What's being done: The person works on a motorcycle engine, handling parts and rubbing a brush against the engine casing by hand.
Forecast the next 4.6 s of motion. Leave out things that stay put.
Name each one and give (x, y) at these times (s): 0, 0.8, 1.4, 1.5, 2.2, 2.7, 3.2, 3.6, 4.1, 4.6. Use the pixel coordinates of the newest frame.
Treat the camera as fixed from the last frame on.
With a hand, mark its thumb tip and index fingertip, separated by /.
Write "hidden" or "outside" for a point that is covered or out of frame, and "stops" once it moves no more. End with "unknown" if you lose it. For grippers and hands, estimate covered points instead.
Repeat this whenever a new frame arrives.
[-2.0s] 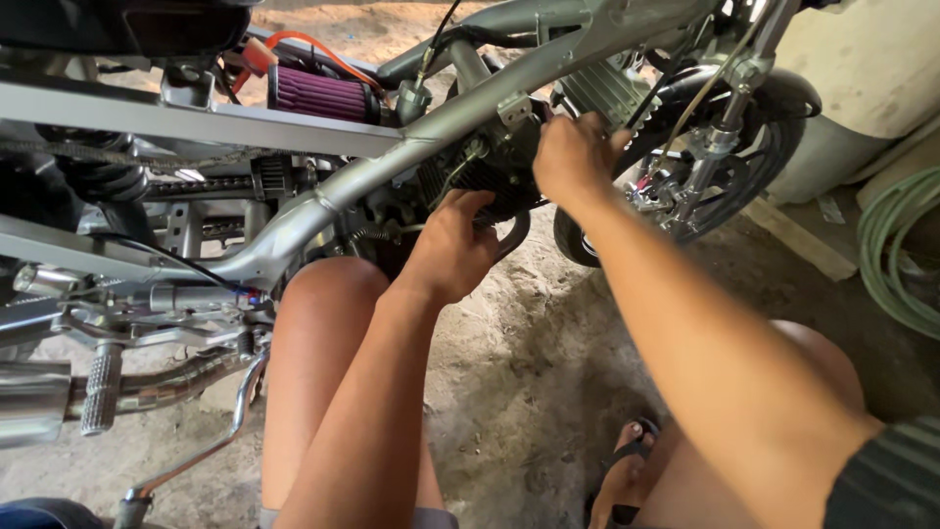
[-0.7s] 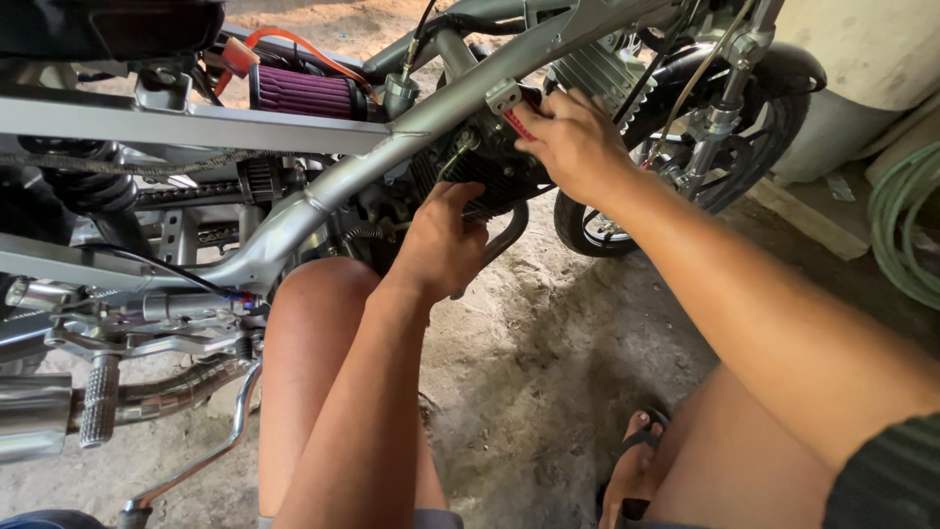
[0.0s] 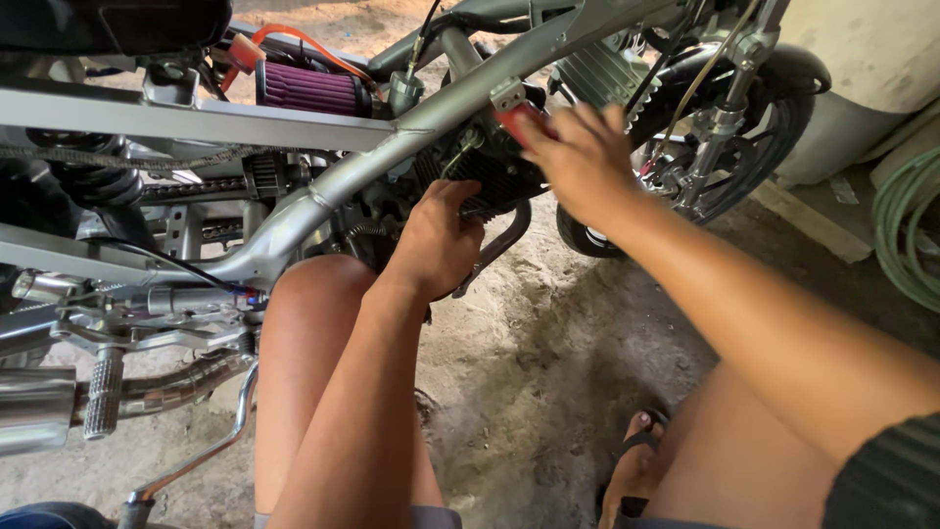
small red scrub brush: (524, 125) (499, 177) (480, 217) (477, 224) (510, 158) (510, 154) (503, 161) (502, 173) (522, 177) (534, 189)
left hand: (472, 222)/(475, 185) (471, 224)/(473, 188) (487, 212)/(484, 223) (497, 218)/(491, 222) (501, 270)/(498, 287) (490, 273)/(494, 283) (489, 271)/(492, 282) (484, 268)/(485, 277) stops
right hand: (525, 153)/(517, 122) (518, 107)/(499, 137) (479, 266)/(478, 233) (487, 277)/(487, 237) (530, 170)/(538, 162) (526, 165)/(533, 159) (526, 175)/(533, 174) (519, 192)/(526, 187) (541, 193)/(545, 191) (549, 204)/(554, 204)

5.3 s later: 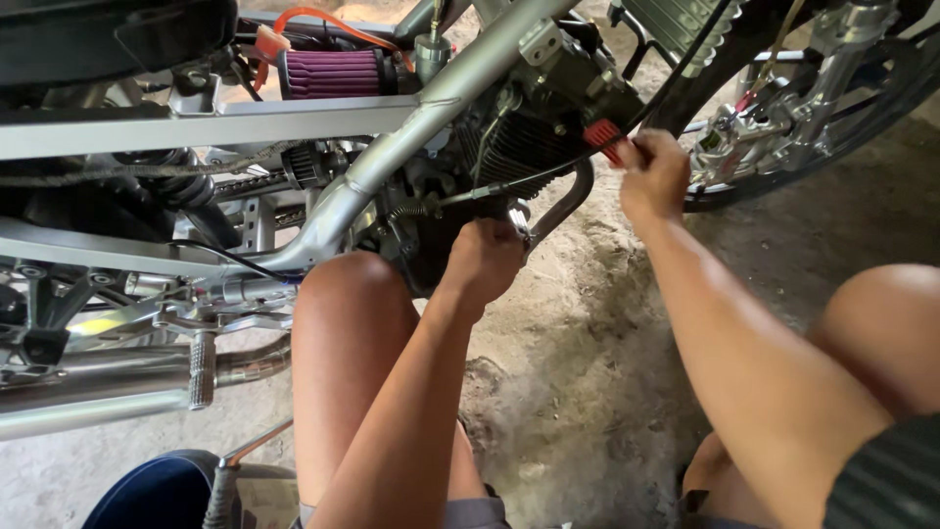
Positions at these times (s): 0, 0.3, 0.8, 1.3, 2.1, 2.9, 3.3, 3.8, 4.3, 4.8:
small red scrub brush: (608, 143) (587, 157) (590, 157) (602, 165) (525, 142) (545, 147) (547, 147) (531, 146) (542, 154) (553, 164)
left hand: (515, 238)/(521, 246) (511, 242)/(521, 249) (507, 249)/(514, 253) (506, 249)/(512, 246) (506, 251)/(509, 247) (503, 257)/(508, 262) (503, 258)/(504, 257) (501, 261)/(504, 263) (503, 261)/(504, 259) (500, 257)/(498, 250)
right hand: (626, 144)/(633, 140) (610, 165)/(621, 158) (604, 161)/(612, 158) (607, 164)/(610, 162) (555, 152)/(563, 146) (575, 155)/(579, 147) (579, 156)/(587, 146) (562, 156)/(568, 148) (570, 162)/(572, 157) (559, 170)/(564, 163)

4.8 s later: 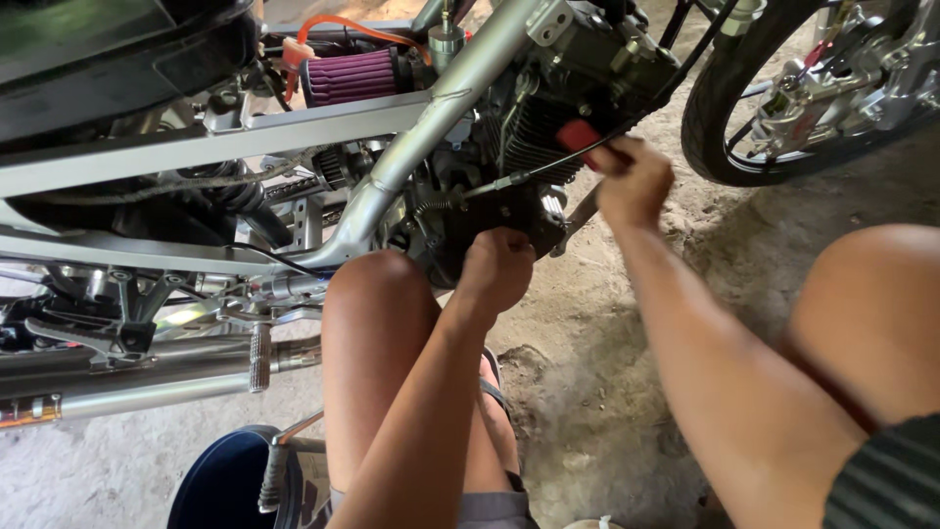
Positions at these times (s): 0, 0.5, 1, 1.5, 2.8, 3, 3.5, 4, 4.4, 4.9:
small red scrub brush: (585, 143) (604, 150) (575, 145) (526, 147) (579, 158) (546, 160) (591, 166) (615, 178) (604, 200) (556, 223)
left hand: (529, 243)/(528, 236) (527, 246)/(530, 248) (527, 250)/(532, 247) (528, 248)/(530, 246) (529, 252)/(533, 258) (529, 249)/(528, 244) stops
right hand: (592, 148)/(597, 141) (605, 154)/(607, 148) (585, 162)/(587, 152) (568, 153)/(566, 144) (605, 170)/(605, 164) (579, 163)/(581, 157) (604, 166)/(607, 167) (619, 187)/(616, 185) (606, 213)/(602, 226) (562, 230)/(573, 212)

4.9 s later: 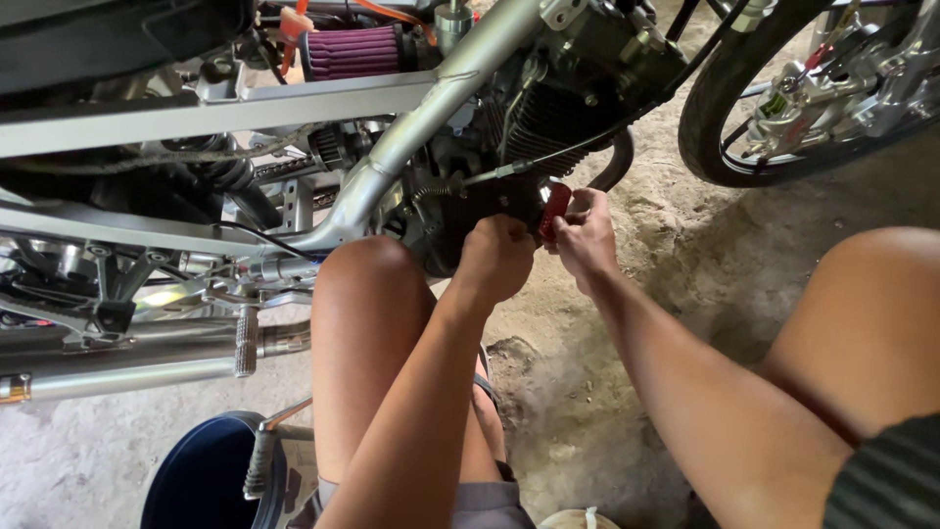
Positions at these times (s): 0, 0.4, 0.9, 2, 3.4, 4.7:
small red scrub brush: (554, 210) (556, 192) (561, 196) (558, 225) (550, 227) (570, 194)
left hand: (527, 236)/(526, 235) (551, 263)/(544, 259) (557, 265)/(547, 262) (478, 248)/(474, 240) (491, 258)/(487, 251) (500, 258)/(495, 249)
right hand: (560, 217)/(572, 199) (552, 198)/(557, 206) (559, 208)/(560, 193) (544, 237)/(553, 213) (551, 249)/(545, 206) (579, 203)/(576, 201)

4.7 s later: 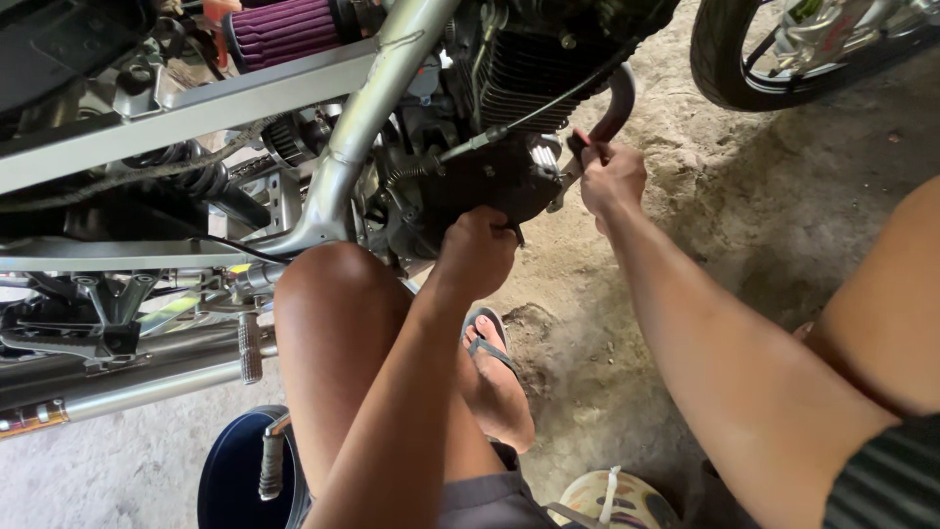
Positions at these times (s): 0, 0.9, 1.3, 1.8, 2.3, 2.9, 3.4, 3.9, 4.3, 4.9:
small red scrub brush: (580, 148) (564, 158) (576, 136) (601, 126) (577, 158) (545, 175) (555, 173) hidden hidden hidden
left hand: (506, 230)/(501, 219) (505, 226)/(502, 215) (515, 225)/(512, 212) (516, 226)/(512, 213) (512, 226)/(505, 213) (509, 218)/(505, 210) (542, 209)/(541, 200) (541, 242)/(545, 236) (528, 278)/(545, 277) (543, 287)/(559, 286)
right hand: (591, 157)/(588, 155) (577, 173)/(564, 164) (583, 153)/(575, 147) (612, 143)/(604, 129) (585, 175)/(581, 159) (548, 174)/(548, 178) (559, 169)/(559, 187) (554, 161)/(564, 189) (534, 157)/(539, 183) (543, 189)/(549, 194)

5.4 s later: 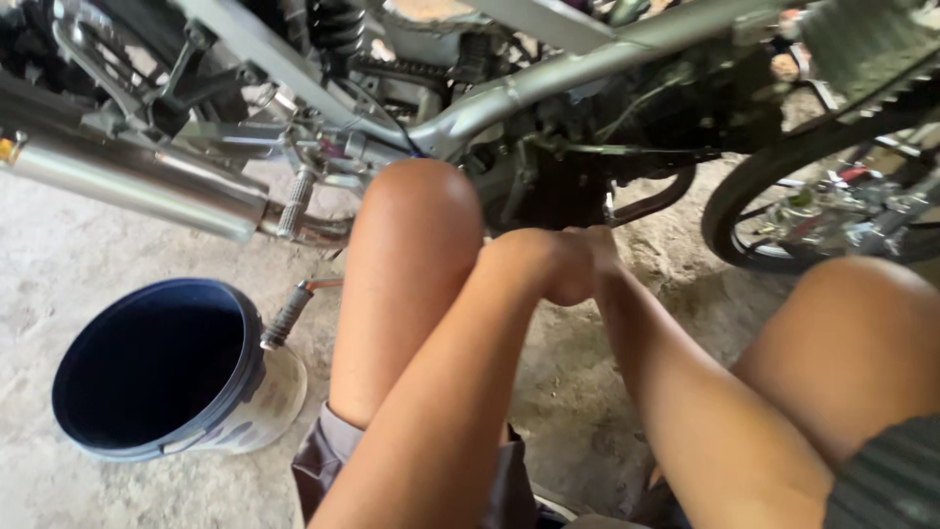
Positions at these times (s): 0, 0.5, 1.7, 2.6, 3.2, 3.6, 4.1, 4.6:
small red scrub brush: hidden hidden (531, 249) (484, 202) (476, 175) (482, 151) (501, 146) (495, 134)
left hand: (576, 282)/(577, 275) (591, 306)/(584, 303) (485, 286)/(490, 278) (478, 212)/(493, 209) (455, 171)/(454, 186) (472, 150)/(466, 168) (491, 150)/(484, 169) (489, 137)/(480, 157)
right hand: (564, 240)/(563, 254) (559, 258)/(554, 266) (547, 244)/(541, 241) (487, 247)/(483, 220) (513, 250)/(508, 237) (516, 253)/(514, 246) (528, 257)/(525, 250) (527, 260)/(522, 248)

